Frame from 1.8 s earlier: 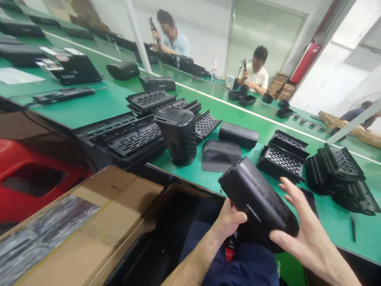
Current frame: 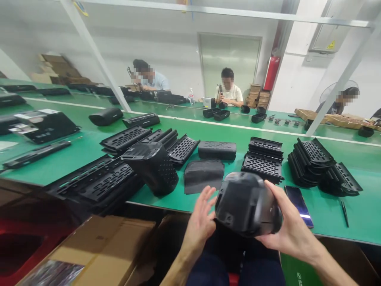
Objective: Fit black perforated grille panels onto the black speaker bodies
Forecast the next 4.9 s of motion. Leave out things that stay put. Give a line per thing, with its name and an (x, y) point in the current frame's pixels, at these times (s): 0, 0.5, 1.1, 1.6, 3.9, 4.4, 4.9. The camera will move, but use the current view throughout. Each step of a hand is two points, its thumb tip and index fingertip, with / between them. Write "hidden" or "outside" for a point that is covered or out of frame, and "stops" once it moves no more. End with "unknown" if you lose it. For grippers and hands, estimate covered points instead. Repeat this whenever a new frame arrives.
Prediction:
black speaker body: (247, 204) (247, 216) outside outside hidden hidden hidden
left hand: (220, 224)/(215, 189) (220, 237)/(213, 195) outside/(216, 273) (221, 270)/(223, 268) (262, 243)/(265, 238) (167, 184)/(161, 188) (196, 184)/(196, 187)
right hand: (255, 228)/(254, 188) (270, 230)/(272, 190) outside/(266, 271) (265, 269)/(264, 274) unknown

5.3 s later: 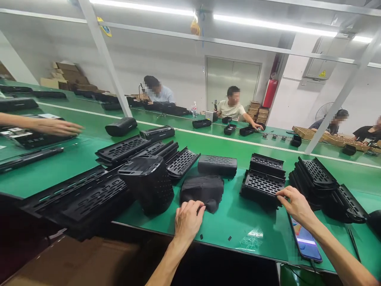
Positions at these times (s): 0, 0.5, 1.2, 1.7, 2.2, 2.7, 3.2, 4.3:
black perforated grille panel: (263, 184) (265, 183) (243, 226) (242, 237) (246, 257) (249, 261) (247, 269) (237, 281)
black mesh fabric sheet: (202, 193) (198, 193) (241, 233) (240, 243) (246, 263) (249, 267) (247, 274) (237, 283)
left hand: (202, 207)/(204, 210) (196, 202)/(198, 207) (247, 234)/(243, 237) (229, 221)/(227, 224) (228, 241)/(224, 237) (230, 244)/(226, 240) (223, 260)/(223, 243) (209, 276)/(212, 249)
right hand: (278, 195)/(275, 197) (282, 201)/(279, 201) (261, 229)/(263, 230) (262, 224)/(261, 223) (263, 237)/(259, 235) (267, 242)/(263, 235) (267, 252)/(264, 242) (263, 257)/(258, 251)

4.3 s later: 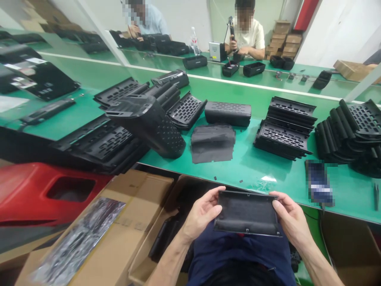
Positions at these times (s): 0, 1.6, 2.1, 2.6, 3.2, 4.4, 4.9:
black speaker body: (150, 126) (155, 122) (190, 154) (239, 198) (239, 207) (241, 182) (251, 197)
black perforated grille panel: (247, 213) outside (117, 256) (206, 216) (223, 219) hidden hidden
black mesh fabric sheet: (247, 214) outside (116, 258) (207, 216) hidden hidden hidden
left hand: (222, 207)/(225, 188) (40, 278)/(105, 225) (87, 248)/(135, 210) (190, 216)/(220, 195) (215, 227)/(241, 192) (214, 194)/(224, 164) (215, 206)/(213, 157)
right hand: (273, 199)/(269, 194) (135, 139)/(167, 103) unknown

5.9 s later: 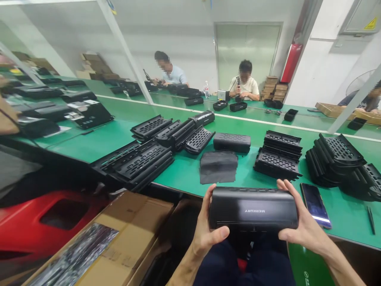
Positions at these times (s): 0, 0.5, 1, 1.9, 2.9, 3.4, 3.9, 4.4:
black speaker body: (253, 209) (259, 215) (265, 220) (257, 215) (269, 247) (277, 266) outside outside
left hand: (226, 229)/(215, 185) (234, 233)/(226, 189) (236, 236)/(230, 195) (236, 228)/(227, 188) (241, 252)/(237, 208) (250, 270)/(248, 220) outside/(240, 249) outside/(240, 250)
right hand: (273, 228)/(283, 181) (286, 232)/(287, 197) (291, 237)/(292, 202) (284, 232)/(287, 199) (294, 268)/(298, 232) outside/(306, 255) outside/(292, 276) outside/(293, 282)

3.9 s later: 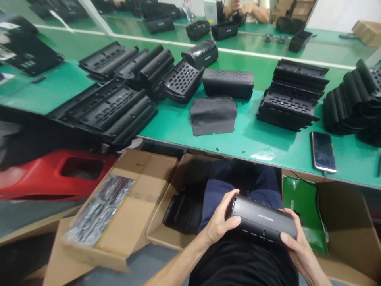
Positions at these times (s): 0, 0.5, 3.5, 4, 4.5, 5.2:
black speaker body: (262, 219) (263, 219) outside hidden hidden hidden
black perforated grille panel: (288, 106) (288, 106) (288, 106) (297, 98) (258, 145) (259, 152)
black mesh fabric sheet: (213, 115) (213, 115) (210, 112) (210, 111) (229, 128) (258, 154)
left hand: (239, 219)/(240, 191) (242, 226)/(240, 192) (218, 122)/(220, 128) (192, 115)/(196, 120) unknown
right hand: (285, 231)/(285, 209) (284, 236)/(285, 212) (327, 100)/(326, 114) (341, 86)/(337, 101) (282, 135)/(284, 139) (281, 139)/(284, 142)

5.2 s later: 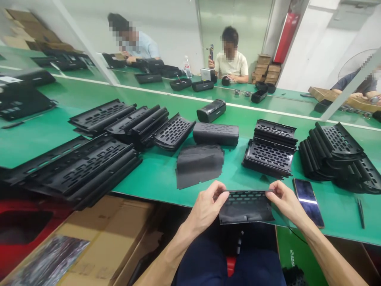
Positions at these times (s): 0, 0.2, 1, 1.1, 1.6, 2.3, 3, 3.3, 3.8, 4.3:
black perforated grille panel: (246, 207) (250, 216) (248, 228) (248, 228) (249, 228) (247, 234) (245, 234) (243, 235) (243, 239) (240, 249)
black mesh fabric sheet: (245, 211) (250, 220) (249, 232) (249, 232) (250, 232) (247, 238) (245, 238) (242, 238) (242, 242) (238, 251)
left hand: (228, 192)/(225, 195) (230, 200)/(225, 200) (227, 227)/(226, 208) (227, 227)/(226, 209) (229, 227)/(227, 210) (221, 238)/(222, 214) (219, 241)/(220, 214) (225, 237)/(221, 216) (210, 223)/(221, 221) (211, 210)/(229, 231)
right hand: (266, 192)/(269, 193) (269, 197)/(269, 195) (272, 210)/(270, 208) (272, 209)/(270, 208) (272, 210)/(269, 207) (271, 215)/(269, 207) (269, 214)/(266, 209) (266, 216)/(264, 211) (266, 215)/(264, 211) (257, 213)/(257, 209)

